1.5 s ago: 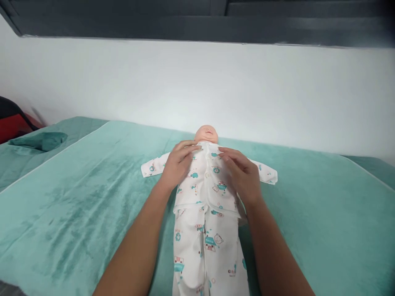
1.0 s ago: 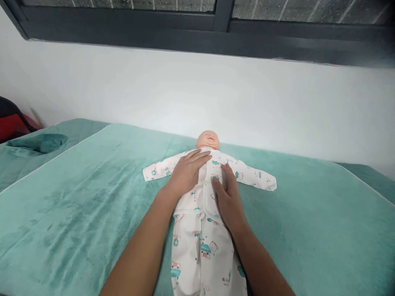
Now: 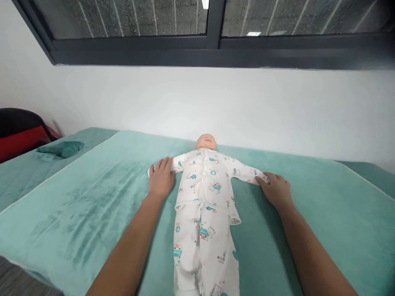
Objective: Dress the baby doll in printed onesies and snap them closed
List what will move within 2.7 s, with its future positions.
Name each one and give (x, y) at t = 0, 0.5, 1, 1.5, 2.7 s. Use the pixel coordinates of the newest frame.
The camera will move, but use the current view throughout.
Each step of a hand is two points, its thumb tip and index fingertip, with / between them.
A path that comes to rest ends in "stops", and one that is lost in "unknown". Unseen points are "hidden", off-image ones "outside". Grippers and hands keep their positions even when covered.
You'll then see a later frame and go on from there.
white printed baby top: (205, 179) (206, 179) (215, 186) stops
white printed baby pants: (204, 249) (204, 249) (204, 245) (203, 238) (209, 236)
left hand: (171, 171)/(173, 159) (158, 170)/(157, 160) (172, 285)/(181, 263) outside/(182, 284) (201, 189)/(193, 174)
right hand: (259, 177)/(262, 174) (265, 171)/(266, 166) (209, 283)/(208, 274) outside (231, 182)/(230, 171)

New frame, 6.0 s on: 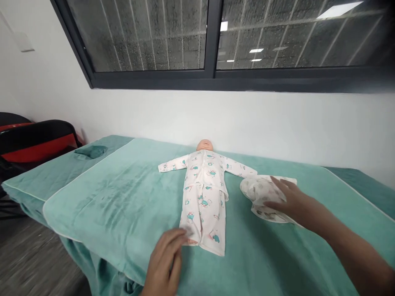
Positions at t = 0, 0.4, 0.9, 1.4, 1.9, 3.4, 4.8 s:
white printed baby top: (205, 170) (203, 169) (205, 171) (204, 172) (204, 170) (201, 169) (222, 169)
left hand: (178, 250)/(189, 237) (196, 156)/(201, 151) (200, 152)/(205, 150) (199, 152)/(205, 150) (198, 157)/(203, 155) (201, 167)/(203, 166) (170, 156)/(168, 157)
right hand: (263, 198)/(270, 179) (213, 152)/(210, 151) (208, 151)/(207, 152) (209, 149)/(207, 149) (206, 148)/(205, 151) (202, 158)/(209, 165) (233, 165)/(237, 172)

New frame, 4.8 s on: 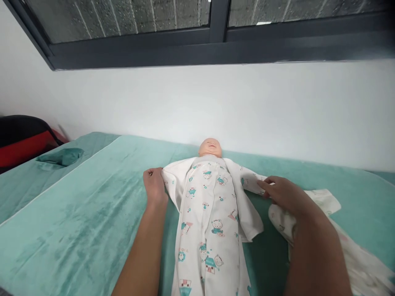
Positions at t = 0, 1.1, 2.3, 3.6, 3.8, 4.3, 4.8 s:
baby doll: (209, 187) (209, 187) (221, 186) (211, 187) (211, 187) (211, 187) (206, 182)
white printed baby top: (239, 187) (242, 187) (185, 196) (180, 191) (242, 193) (244, 195) (243, 192)
left hand: (162, 169)/(159, 170) (178, 166)/(183, 163) (173, 169)/(176, 164) (167, 174)/(168, 168) (166, 175)/(168, 165) (234, 172)/(234, 173) (227, 164)/(228, 163)
right hand: (256, 181)/(261, 191) (244, 170)/(239, 161) (201, 161)/(198, 157) (227, 164)/(226, 159) (247, 175)/(245, 167) (246, 169)/(244, 163) (254, 171)/(253, 163)

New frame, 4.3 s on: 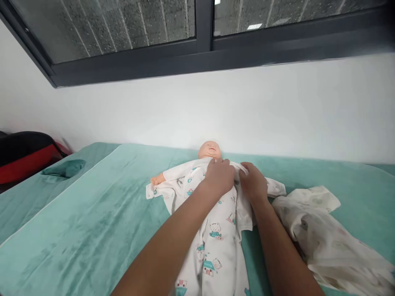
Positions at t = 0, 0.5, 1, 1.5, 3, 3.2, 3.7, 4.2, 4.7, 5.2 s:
baby doll: (210, 189) (204, 186) (193, 183) (202, 188) stops
white printed baby pants: (211, 238) (211, 238) (211, 238) (204, 230) (205, 274) (203, 277) (204, 282) (207, 281) outside hidden
left hand: (229, 175)/(230, 175) (222, 167)/(224, 166) (211, 158)/(210, 158) (210, 167)/(210, 164) (184, 230)/(180, 225) (189, 254)/(179, 227) (182, 272)/(178, 247) outside/(194, 281) outside unknown
right hand: (243, 171)/(241, 165) (251, 172)/(249, 164) (258, 173)/(263, 165) (230, 163)/(228, 161) (221, 229)/(226, 229) (217, 247)/(223, 237) (223, 267)/(229, 251) outside/(224, 276) outside unknown

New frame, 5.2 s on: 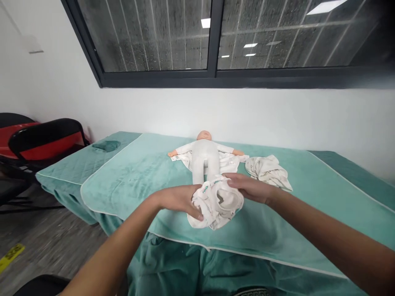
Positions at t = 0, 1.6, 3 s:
baby doll: (205, 155) (205, 155) (164, 149)
white printed baby pants: (215, 202) (177, 189) (178, 179)
right hand: (225, 184)/(219, 189) (185, 151)/(186, 150) (176, 136)/(178, 139)

